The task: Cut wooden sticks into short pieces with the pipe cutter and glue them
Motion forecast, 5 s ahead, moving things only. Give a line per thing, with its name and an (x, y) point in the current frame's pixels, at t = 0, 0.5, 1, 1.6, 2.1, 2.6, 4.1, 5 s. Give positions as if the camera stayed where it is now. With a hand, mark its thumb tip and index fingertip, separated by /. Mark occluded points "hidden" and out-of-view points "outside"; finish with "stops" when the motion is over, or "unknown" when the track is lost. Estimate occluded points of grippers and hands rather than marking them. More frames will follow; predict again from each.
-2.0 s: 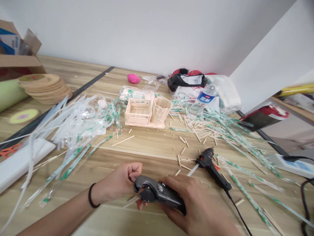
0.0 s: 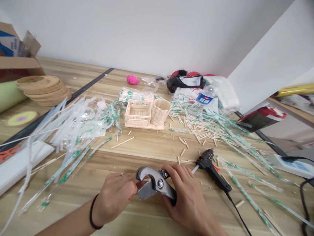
left hand: (138, 185)/(135, 198) (137, 184)/(132, 199) (138, 183)/(134, 198) (138, 181)/(134, 198) (138, 183)/(136, 198) (138, 182)/(135, 198) (132, 176)/(131, 201) (134, 172)/(128, 194)

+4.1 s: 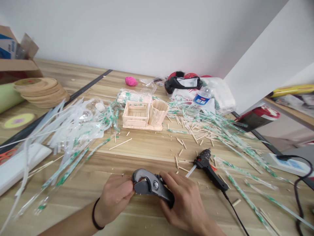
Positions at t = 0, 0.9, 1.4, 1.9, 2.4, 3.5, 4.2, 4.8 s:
grey pipe cutter with black handles: (158, 187) (161, 182) (162, 181) (159, 183) (158, 183) (158, 183) (157, 183) (162, 178)
pair of wooden sticks: (136, 183) (136, 177) (137, 175) (137, 177) (137, 177) (137, 177) (136, 173) (136, 170)
left hand: (129, 177)/(128, 201) (132, 172)/(126, 195) (136, 172)/(126, 184) (129, 173)/(127, 191) (131, 173)/(129, 192) (132, 179)/(134, 192) (127, 175)/(128, 193) (136, 170)/(126, 183)
right hand: (165, 195)/(159, 183) (166, 189)/(163, 183) (167, 186)/(163, 177) (164, 191)/(160, 180) (164, 192)/(159, 179) (162, 193)/(158, 182) (163, 191)/(160, 184) (167, 187)/(163, 180)

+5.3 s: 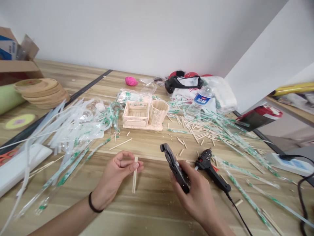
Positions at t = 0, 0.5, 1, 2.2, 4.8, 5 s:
grey pipe cutter with black handles: (177, 169) (175, 170) (176, 171) (183, 169) (286, 183) (286, 183)
pair of wooden sticks: (135, 174) (134, 167) (136, 167) (137, 166) hidden (137, 168)
left hand: (140, 162)/(134, 158) (138, 163)/(137, 160) (137, 169)/(138, 166) (140, 166)/(142, 163) unknown
right hand: (174, 177)/(172, 171) (175, 179)/(172, 170) (174, 179)/(172, 171) (178, 175)/(175, 168) (189, 130)/(191, 128) (191, 129)/(193, 127)

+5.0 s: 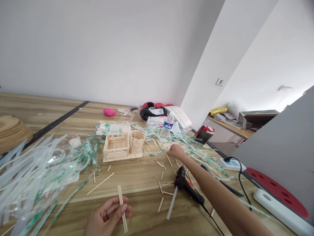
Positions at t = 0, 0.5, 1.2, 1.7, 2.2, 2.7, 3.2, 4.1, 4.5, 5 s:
pair of wooden sticks: (123, 208) (124, 210) (121, 207) (122, 210) (125, 213) (146, 142) (144, 148) stops
short wooden stick: hidden (177, 164) (125, 204) (176, 163) hidden hidden hidden hidden hidden hidden
left hand: (126, 204)/(127, 200) (126, 205)/(128, 200) (125, 200)/(128, 197) (126, 202)/(128, 199) (131, 209)/(133, 208) (127, 204)/(128, 195) (126, 203)/(127, 196) (126, 206)/(128, 199) stops
right hand: (168, 151)/(169, 149) (171, 156)/(172, 159) (128, 217)/(132, 227) (172, 156)/(174, 159) (124, 203)/(121, 195) (146, 139)/(148, 143) (143, 144)/(146, 145) (141, 148)/(142, 147) stops

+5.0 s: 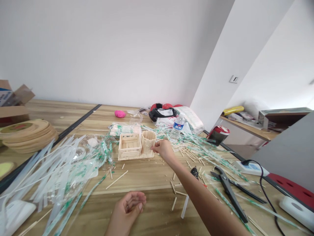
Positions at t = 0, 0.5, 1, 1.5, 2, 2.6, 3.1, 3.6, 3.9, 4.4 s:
pair of wooden sticks: (153, 148) (153, 147) (151, 194) (149, 198) (151, 206) (165, 157) (171, 158) (171, 159) (172, 160) (167, 159)
left hand: (145, 201)/(143, 196) (144, 200)/(142, 195) (150, 212)/(151, 202) (152, 214)/(151, 211) (154, 207)/(154, 210) (172, 154)/(167, 159) (177, 154)/(174, 157) (178, 155)/(173, 154) (179, 156)/(173, 156) (170, 152)/(167, 154)
right hand: (151, 147)/(152, 146) (151, 145)/(152, 144) (148, 183)/(149, 189) (147, 184)/(147, 193) (152, 188)/(152, 191) (175, 203)/(171, 131) (173, 194)/(171, 132) (177, 192)/(174, 130) (175, 192)/(172, 133) (172, 194)/(167, 135)

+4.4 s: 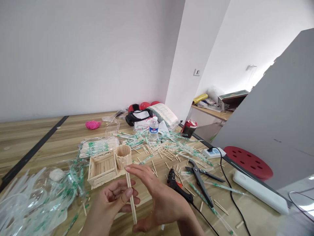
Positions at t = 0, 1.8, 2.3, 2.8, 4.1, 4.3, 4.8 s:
pair of wooden sticks: (132, 197) hidden hidden (122, 188) (129, 185) stops
clear and green chopstick wrapper: hidden hidden hidden hidden (139, 225) (138, 224) (133, 223)
right hand: outside/(128, 170) (172, 134)/(172, 132) (176, 132)/(176, 130) (175, 148)/(176, 145) (129, 196)/(134, 192) (130, 197)/(134, 191) (128, 195)/(133, 193)

